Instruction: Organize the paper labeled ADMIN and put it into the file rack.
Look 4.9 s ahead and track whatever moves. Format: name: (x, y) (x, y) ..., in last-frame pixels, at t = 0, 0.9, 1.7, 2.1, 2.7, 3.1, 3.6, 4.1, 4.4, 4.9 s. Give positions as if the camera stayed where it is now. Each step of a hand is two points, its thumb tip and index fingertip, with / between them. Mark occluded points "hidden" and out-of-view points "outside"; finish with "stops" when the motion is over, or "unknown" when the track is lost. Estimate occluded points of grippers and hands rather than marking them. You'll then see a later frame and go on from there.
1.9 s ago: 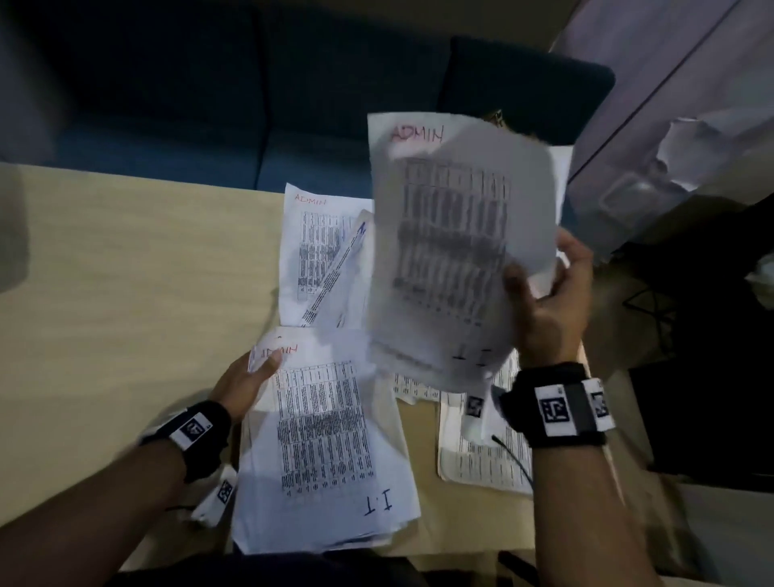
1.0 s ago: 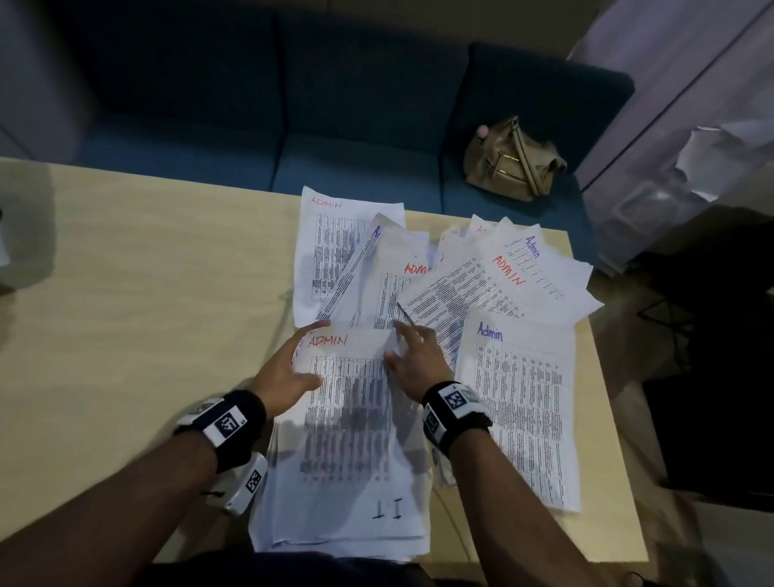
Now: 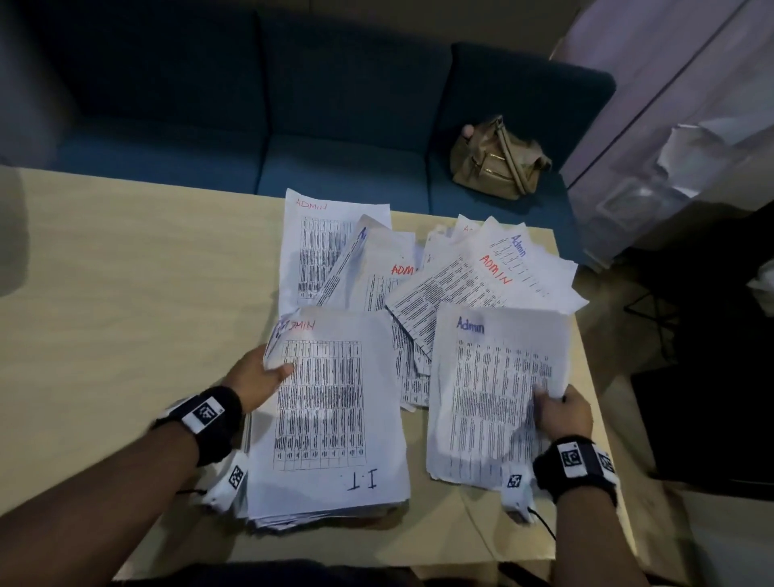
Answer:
thick stack of ADMIN papers: (327, 418) (314, 427) (332, 431) (321, 449) (317, 450) (317, 451) (316, 447) (314, 444) (278, 465) (305, 448)
sheets marked Admin in blue: (496, 397) (332, 404) (317, 374) (323, 409) hidden hidden hidden hidden hidden hidden
sheets marked ADMIN in red and blue: (466, 288) (466, 288) (466, 288) (466, 288) (484, 310) (474, 314) (459, 299) (469, 275) (373, 379) (290, 400)
left hand: (295, 365)/(287, 346) (309, 360)/(297, 342) (310, 356)/(303, 315) (289, 374)/(307, 337) (290, 379)/(290, 359) (288, 380)/(289, 362) (290, 377)/(291, 361) (276, 375)/(279, 357) (268, 348)/(276, 334) (276, 386)/(273, 327)
right hand: (535, 385)/(541, 395) (406, 361)/(407, 375) (395, 340)/(390, 305) (380, 345)/(380, 338) (494, 370)/(529, 360) (499, 352)/(527, 353) (494, 341)/(537, 312) (521, 303)/(532, 291) (433, 351)/(437, 355) (369, 364)/(402, 334)

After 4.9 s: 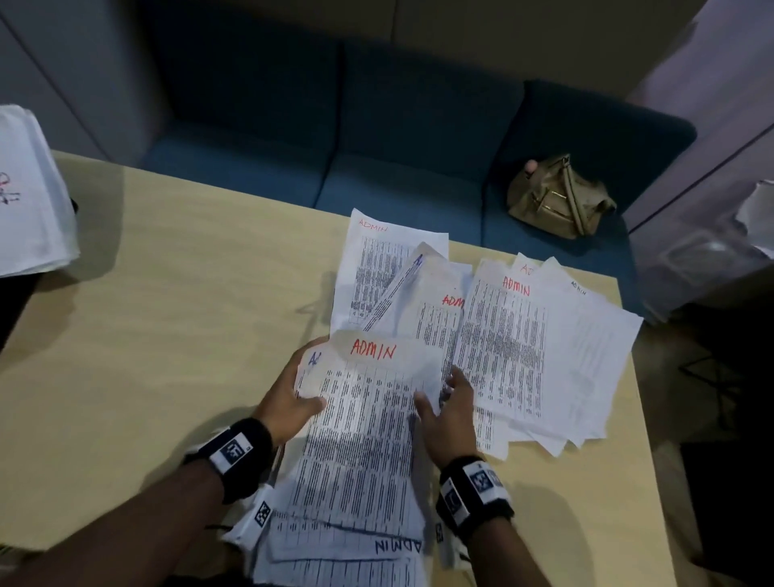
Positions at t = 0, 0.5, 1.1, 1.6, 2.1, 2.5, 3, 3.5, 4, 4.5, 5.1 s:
thick stack of ADMIN papers: (345, 472) (357, 477) (373, 477) (371, 478) (372, 478) (371, 479) (371, 479) (364, 462) (362, 437) (348, 458) (355, 476)
sheets marked ADMIN in red and blue: (360, 433) (365, 469) hidden hidden hidden hidden hidden hidden hidden hidden hidden
sheets marked ADMIN in red: (514, 349) (514, 349) (522, 346) (546, 357) (541, 353) (540, 354) (538, 354) (564, 325) (575, 286) (358, 415) (353, 461)
left hand: (323, 402)/(330, 345) (356, 389)/(351, 344) (341, 406)/(346, 387) (338, 407)/(343, 387) (338, 408)/(343, 388) (339, 407)/(341, 387) (338, 406)/(339, 384) (330, 391)/(327, 376) (324, 367)/(325, 356) (326, 370)/(317, 344) (344, 405)/(342, 372)
right hand: (416, 394)/(451, 368) (348, 375)/(344, 345) (524, 399)/(574, 392) (585, 396)/(595, 413) (571, 406)/(606, 388) (549, 399)/(598, 393) (550, 404)/(594, 372) (618, 365)/(624, 355) (626, 344)/(632, 331) (412, 416)/(425, 392) (346, 368)/(357, 335)

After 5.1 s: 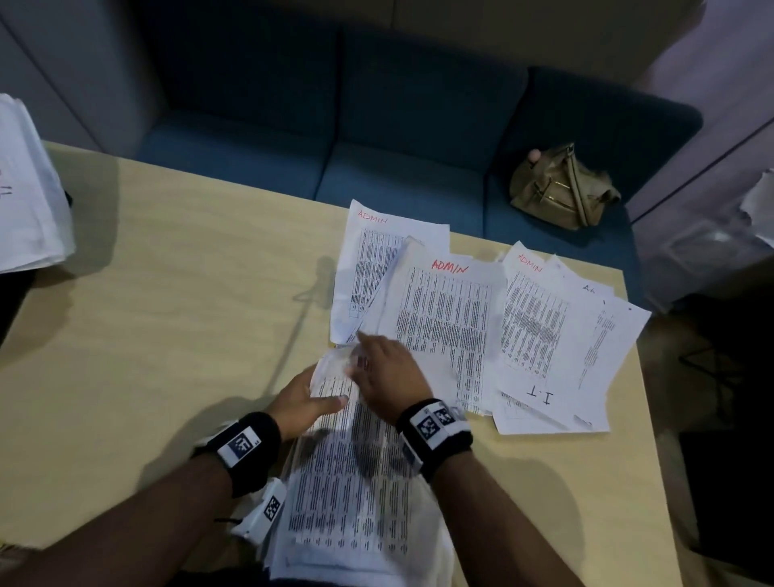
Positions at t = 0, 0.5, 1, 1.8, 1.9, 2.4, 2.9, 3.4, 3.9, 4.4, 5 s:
thick stack of ADMIN papers: (360, 472) (345, 463) (344, 461) (345, 445) (348, 446) (345, 470) (354, 470) stops
sheets marked ADMIN in red: (445, 324) (442, 325) (473, 333) (491, 296) (451, 334) (347, 416) (367, 438) (370, 457) hidden hidden hidden
sheets marked ADMIN in red: hidden hidden hidden (476, 344) (476, 344) (476, 344) (476, 344) (476, 344) (457, 339) (455, 334) (488, 292)
left hand: (348, 401)/(346, 368) (323, 385)/(326, 357) (325, 385)/(324, 360) (315, 369)/(312, 355) (318, 361)/(310, 350) (319, 347)/(308, 328) (330, 379)/(350, 327) (333, 387)/(367, 357) (323, 374)/(341, 340) (321, 374)/(341, 347) (318, 366)/(334, 347)
right hand: (350, 363)/(361, 330) (459, 347)/(503, 339) (513, 346)/(524, 348) (539, 327)/(545, 318) (496, 351)/(501, 336) (406, 415)/(409, 397) (379, 370)/(395, 333) (390, 368)/(392, 365) (506, 367)/(537, 357) (487, 376)/(505, 354) (536, 329)/(544, 319)

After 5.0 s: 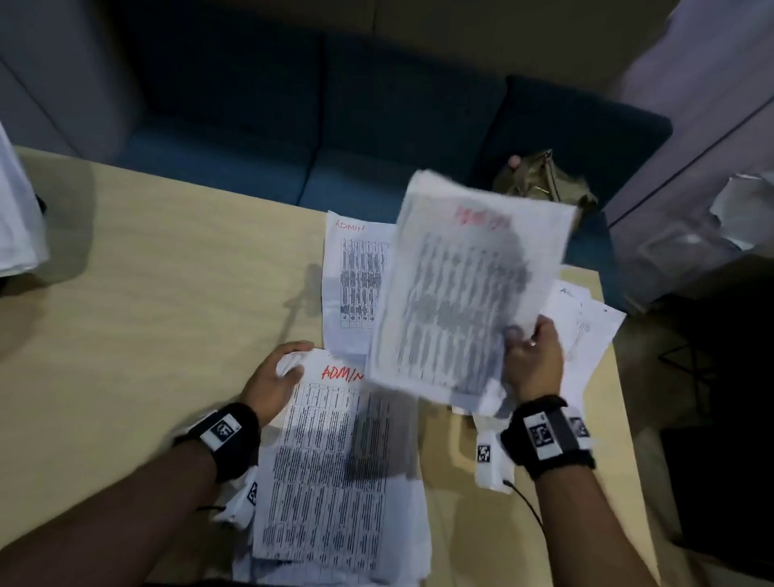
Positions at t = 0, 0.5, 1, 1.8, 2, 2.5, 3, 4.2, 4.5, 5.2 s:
sheets marked ADMIN in red: (466, 294) (353, 403) (346, 473) hidden hidden hidden hidden hidden hidden hidden
sheets marked ADMIN and I.T: (357, 281) (357, 281) (357, 281) (363, 266) (381, 280) (381, 287) (447, 245) (349, 423) (334, 462) hidden
sheets marked ADMIN and I.T: (583, 339) (583, 339) (583, 339) (583, 339) (583, 339) (583, 339) (583, 339) (583, 339) (583, 339) (507, 352)
left hand: (300, 370)/(316, 352) (317, 363)/(295, 328) (332, 382)/(343, 344) (287, 385)/(308, 363) (288, 382)/(307, 362) (287, 387)/(307, 365) (278, 379)/(296, 347) (321, 383)/(334, 344) (340, 386)/(337, 351) (316, 381)/(323, 354)
right hand: (512, 329)/(520, 320) (406, 379)/(435, 343) (351, 378)/(351, 343) (407, 328)/(428, 316) (423, 343)/(448, 336) (421, 342)/(436, 331) (475, 330)/(485, 310) (363, 345)/(379, 303) (338, 376)/(336, 339) (501, 390)/(548, 361)

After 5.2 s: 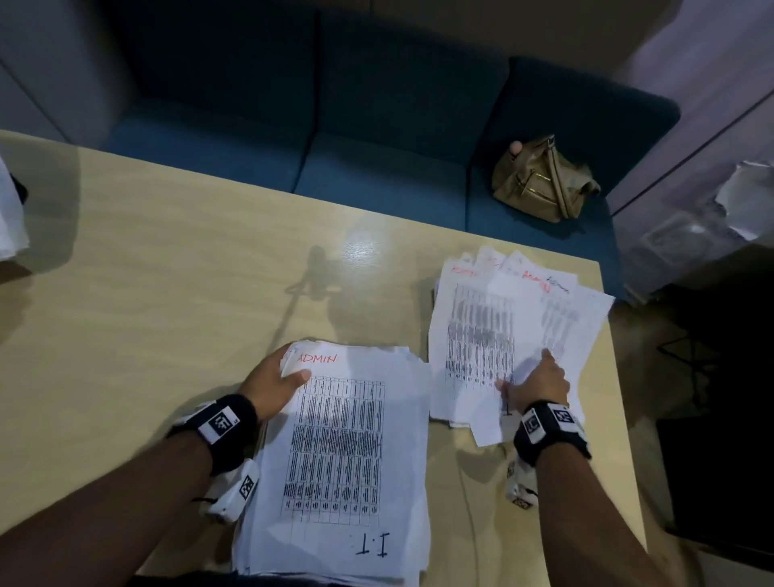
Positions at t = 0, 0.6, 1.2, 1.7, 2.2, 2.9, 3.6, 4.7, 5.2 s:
thick stack of ADMIN papers: (339, 460) (336, 459) (337, 456) (337, 453) (325, 436) (323, 455) (331, 453) (345, 445) (336, 446)
sheets marked ADMIN and I.T: (502, 345) (482, 358) (498, 332) (480, 279) (451, 250) (377, 280) (331, 435) hidden hidden
sheets marked ADMIN and I.T: hidden hidden (458, 403) (458, 403) (458, 403) (458, 403) (458, 403) (481, 370) (526, 257)
left hand: (308, 373)/(315, 346) (306, 375)/(316, 346) (304, 375)/(317, 345) (299, 365)/(309, 345) (282, 347)/(271, 325) (283, 342)/(277, 332) (300, 383)/(328, 339) (330, 353)/(349, 317) (299, 362)/(296, 335)
right hand: (497, 382)/(545, 353) (505, 375)/(517, 382) (535, 361)/(549, 350) (505, 316)/(525, 307) (481, 306)/(477, 314) (436, 316)/(433, 319) (370, 363)/(371, 340) (514, 365)/(536, 364) (557, 284)/(573, 282)

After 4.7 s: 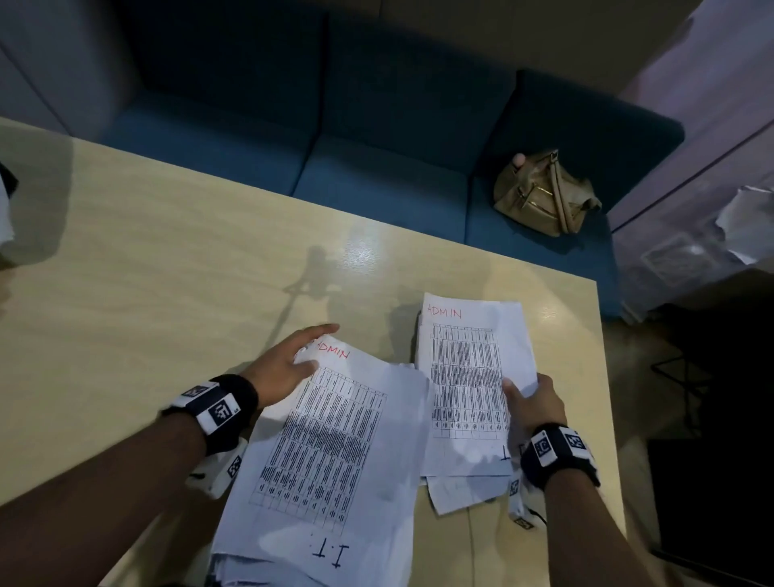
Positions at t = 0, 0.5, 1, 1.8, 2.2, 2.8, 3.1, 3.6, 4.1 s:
thick stack of ADMIN papers: (327, 460) (318, 459) (316, 459) (324, 475) (328, 470) (342, 474) (327, 433) (275, 351) (288, 337)
sheets marked ADMIN and I.T: (472, 385) (522, 276) (324, 428) (325, 474) hidden hidden hidden hidden hidden
left hand: (317, 363)/(338, 328) (285, 370)/(284, 343) (287, 343)/(278, 326) (314, 369)/(320, 332) (314, 372)/(311, 340) (317, 402)/(315, 378) (300, 373)/(290, 333) (213, 352)/(180, 307) (224, 358)/(219, 343)
right hand: (505, 383)/(528, 383) (552, 306)/(568, 305) (365, 427)/(396, 390) (300, 363)/(304, 341) (379, 376)/(394, 354) (419, 380)/(445, 378) (375, 354)/(400, 323) (326, 361)/(368, 323) (324, 345)/(343, 324)

